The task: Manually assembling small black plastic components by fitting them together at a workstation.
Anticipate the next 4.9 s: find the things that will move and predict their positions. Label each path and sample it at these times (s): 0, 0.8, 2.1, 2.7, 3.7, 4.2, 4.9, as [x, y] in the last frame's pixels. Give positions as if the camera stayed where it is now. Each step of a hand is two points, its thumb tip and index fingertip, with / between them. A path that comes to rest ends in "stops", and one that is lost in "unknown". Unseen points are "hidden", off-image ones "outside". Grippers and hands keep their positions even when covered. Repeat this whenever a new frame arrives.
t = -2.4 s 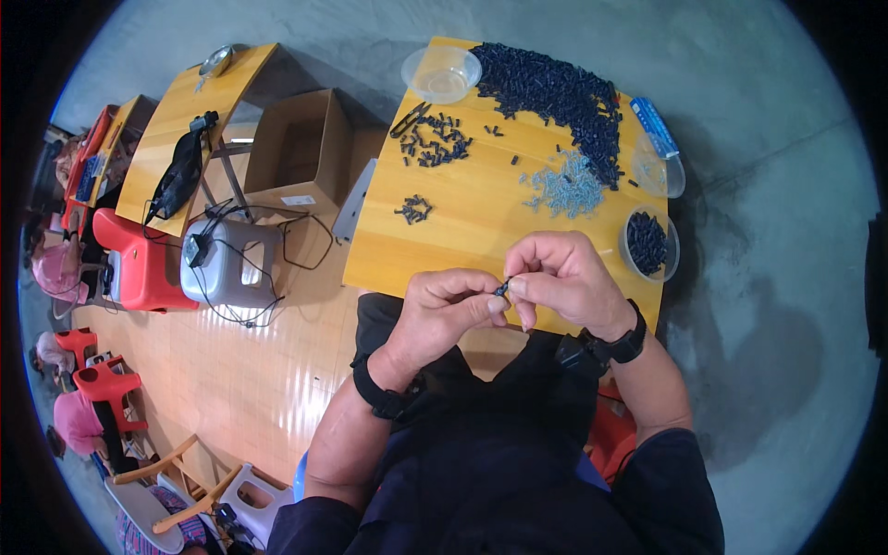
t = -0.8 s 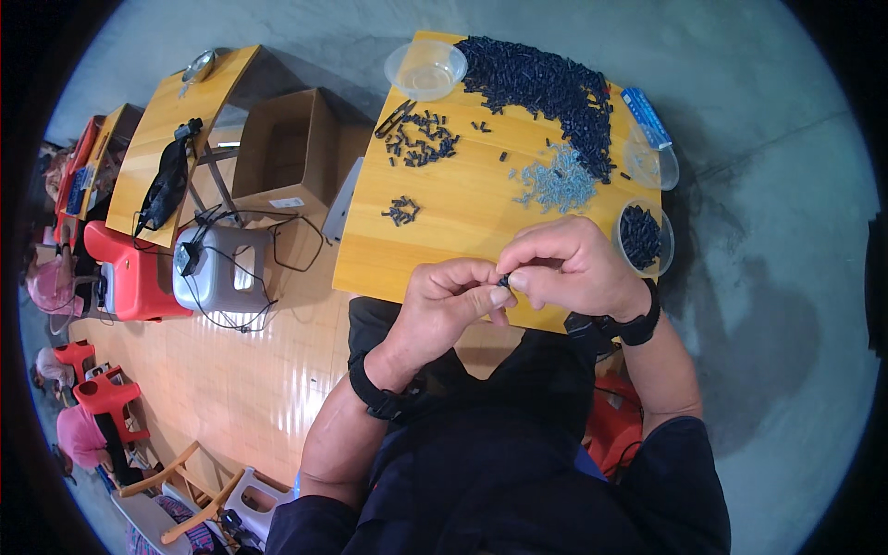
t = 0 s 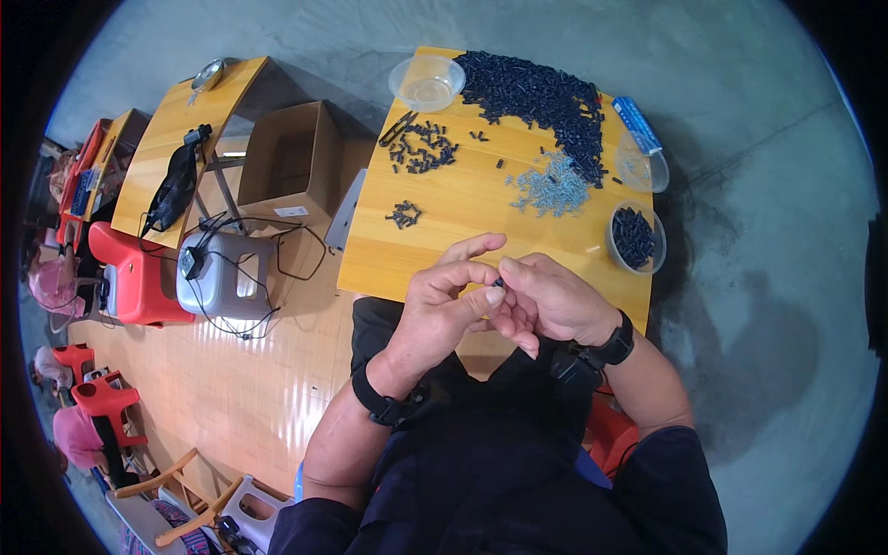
left hand: [498, 295]/[504, 286] [510, 316]/[524, 297] [449, 274]/[452, 274] [448, 273]/[451, 276] [448, 272]/[449, 268] stops
right hand: [512, 251]/[491, 310] [491, 282]/[510, 330] [593, 217]/[600, 217] [515, 205]/[518, 205] [494, 202]/[500, 204] [501, 213]/[504, 215] [501, 216]/[504, 219]

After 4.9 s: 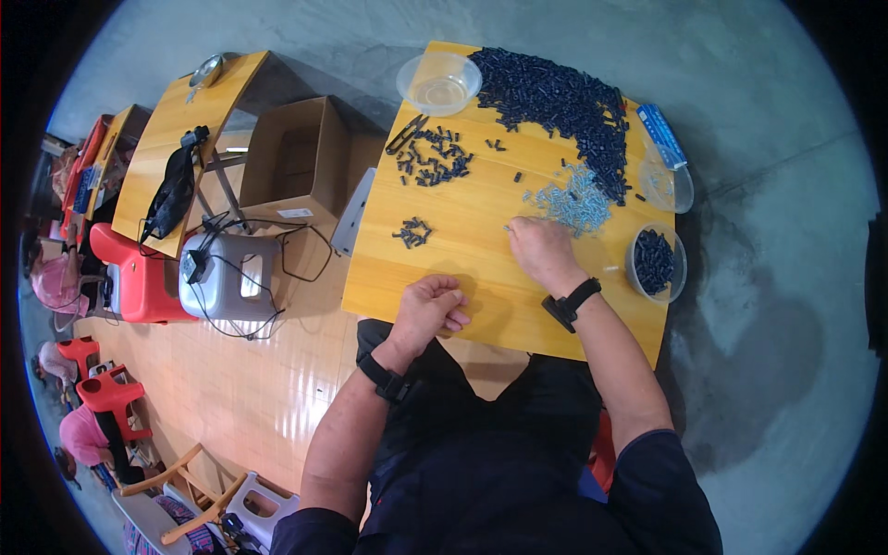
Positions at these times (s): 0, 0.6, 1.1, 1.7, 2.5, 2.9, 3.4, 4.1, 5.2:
left hand: [458, 292]/[459, 285] [483, 260]/[488, 253] [495, 261]/[502, 265] [490, 256]/[498, 266] [485, 251]/[496, 255] [494, 255]/[504, 260] [494, 260]/[497, 268] stops
right hand: [516, 233]/[520, 235] [516, 266]/[518, 276] [514, 262]/[511, 282] [514, 266]/[513, 274] [511, 261]/[510, 265] [507, 264]/[504, 272] [508, 265]/[507, 268] [509, 260]/[511, 265] [509, 262]/[506, 277]

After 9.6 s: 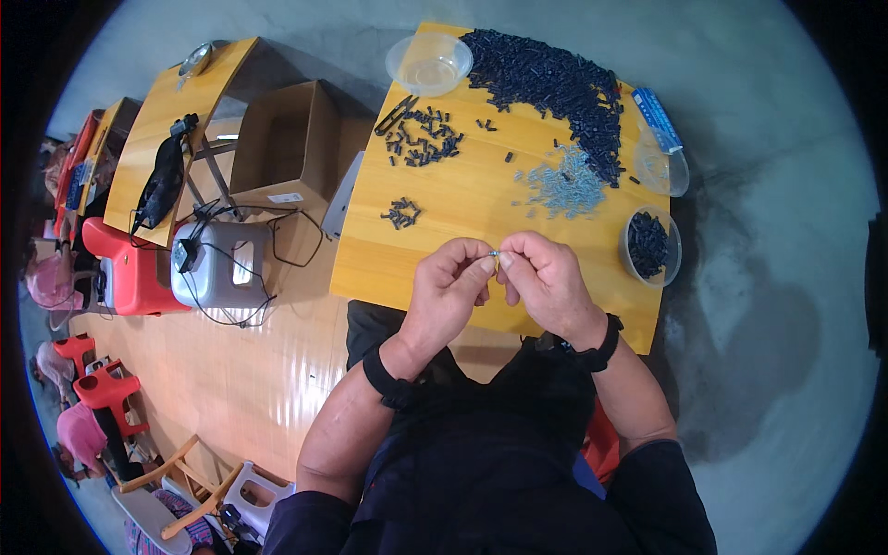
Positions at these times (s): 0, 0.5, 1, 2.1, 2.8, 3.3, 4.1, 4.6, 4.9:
tiny silvery-blue metal springs: [495, 254] [497, 280] [501, 278] [503, 283] [498, 282] [501, 278] [503, 310] [508, 322] [507, 322]
left hand: [487, 257]/[494, 259] [485, 277]/[492, 292] [489, 279]/[494, 287] [489, 281]/[492, 281] [486, 279]/[494, 290] [493, 283]/[496, 286] [495, 311]/[501, 318] [495, 321]/[508, 333] [495, 321]/[509, 332]
right hand: [507, 256]/[503, 263] [508, 283]/[504, 283] [514, 278]/[503, 295] [512, 282]/[503, 297] [508, 283]/[502, 290] [513, 277]/[506, 290] [515, 306]/[510, 319] [522, 324]/[514, 328] [523, 321]/[519, 324]

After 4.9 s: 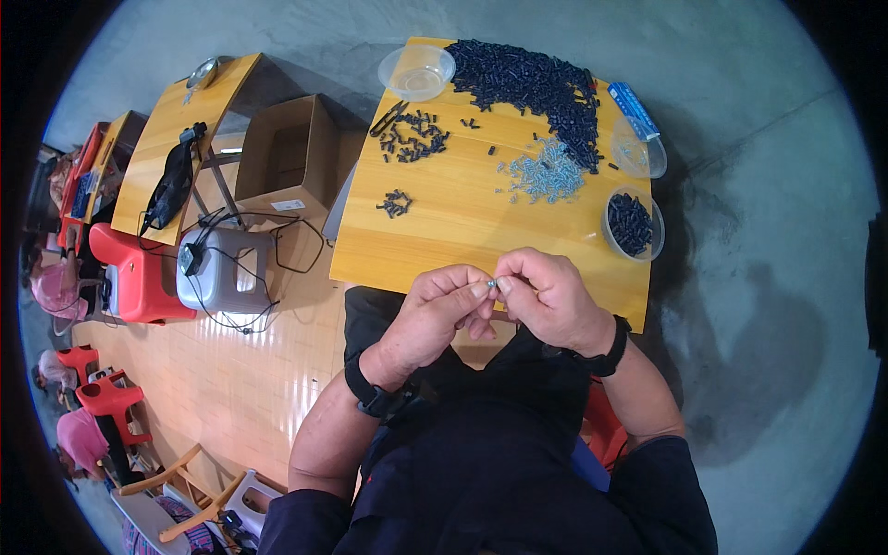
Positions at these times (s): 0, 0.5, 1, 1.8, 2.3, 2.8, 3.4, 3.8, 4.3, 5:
tiny silvery-blue metal springs: [491, 283] [491, 283] [489, 271] [486, 264] [485, 261] [482, 260] hidden hidden hidden hidden
left hand: [479, 283]/[494, 294] [478, 279]/[490, 295] [476, 271]/[488, 282] [478, 266]/[480, 272] [473, 262]/[479, 272] [472, 259]/[479, 271] [448, 250]/[454, 260] [474, 224]/[473, 226] [478, 219]/[478, 213] [456, 244]/[453, 245]
right hand: [505, 280]/[502, 284] [505, 288]/[510, 284] [502, 274]/[498, 277] [498, 265]/[491, 278] [496, 259]/[492, 266] [495, 259]/[485, 271] [509, 241]/[506, 241] [517, 217]/[518, 218] [515, 218]/[517, 210] [517, 214]/[519, 209]

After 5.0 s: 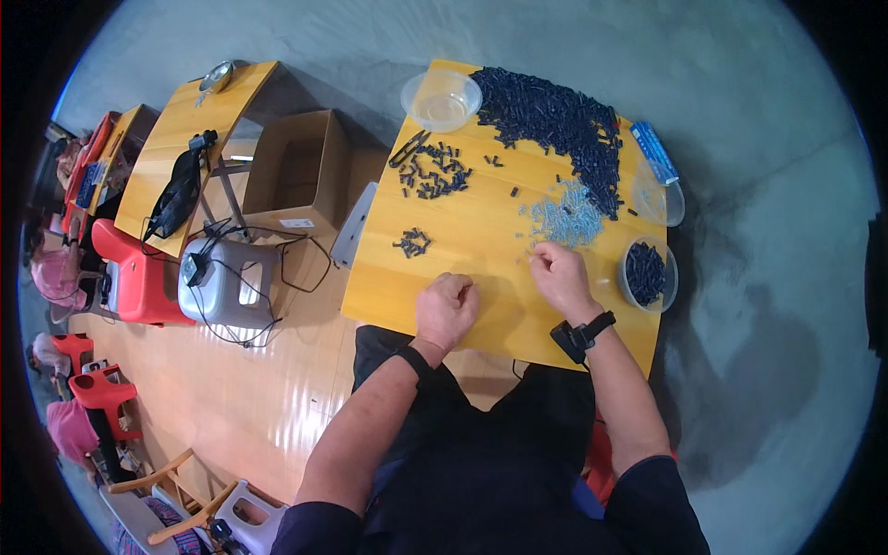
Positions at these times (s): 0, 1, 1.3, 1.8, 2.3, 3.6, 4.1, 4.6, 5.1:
small black plastic sleeve: [513, 191] [501, 236] [497, 250] [502, 303] [476, 313] [472, 311] [475, 315] stops
left hand: [471, 287]/[468, 286] [474, 287]/[470, 287] [467, 286]/[466, 276] [489, 316]/[489, 294] [473, 319]/[480, 311] [468, 313]/[477, 318] [468, 317]/[478, 318] stops
right hand: [534, 259]/[536, 253] [505, 192]/[511, 196] [505, 250]/[498, 254] [512, 300]/[503, 299] [488, 327]/[483, 330] [522, 276]/[518, 274] [514, 310]/[513, 305] [527, 302]/[519, 296] [521, 313]/[512, 302]

